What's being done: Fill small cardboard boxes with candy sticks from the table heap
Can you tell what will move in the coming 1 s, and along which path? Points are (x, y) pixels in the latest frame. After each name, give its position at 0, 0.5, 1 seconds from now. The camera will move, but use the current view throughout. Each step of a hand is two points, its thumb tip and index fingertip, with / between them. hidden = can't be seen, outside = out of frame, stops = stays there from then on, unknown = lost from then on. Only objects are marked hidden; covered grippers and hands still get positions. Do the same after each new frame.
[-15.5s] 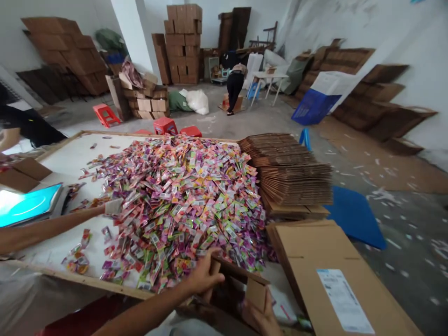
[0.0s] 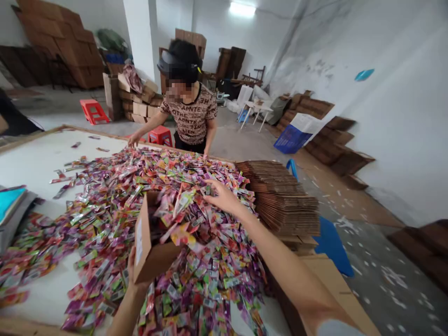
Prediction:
handful of colorful candy sticks: hidden (214, 223) (237, 207)
right hand: (201, 204)/(200, 186) (215, 227)/(210, 214) (237, 199)/(235, 196)

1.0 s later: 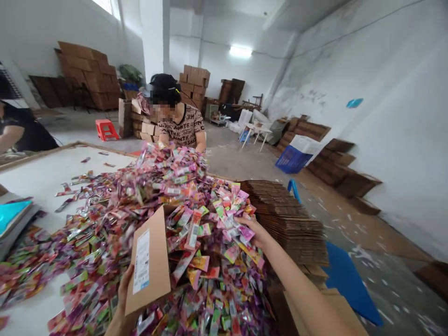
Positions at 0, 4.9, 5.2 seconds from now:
small brown cardboard box: (153, 261) (13, 234) hidden
small brown cardboard box: (337, 315) outside outside
left hand: (136, 269)/(142, 264) (197, 317)/(198, 302) outside/(201, 315)

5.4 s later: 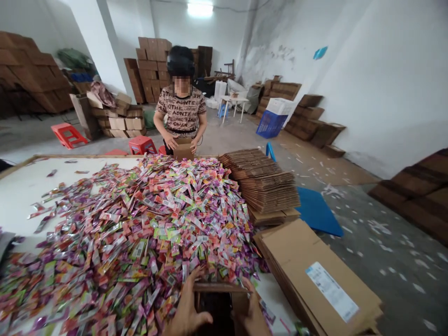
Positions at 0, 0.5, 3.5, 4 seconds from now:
small brown cardboard box: (220, 306) (222, 313) (146, 234) (149, 243)
left hand: (210, 317)/(200, 270) outside/(207, 306) (125, 251)/(133, 241) (134, 256)/(143, 252)
right hand: (236, 309)/(239, 283) (256, 314)/(247, 304) (190, 218)/(194, 201) (210, 227)/(202, 219)

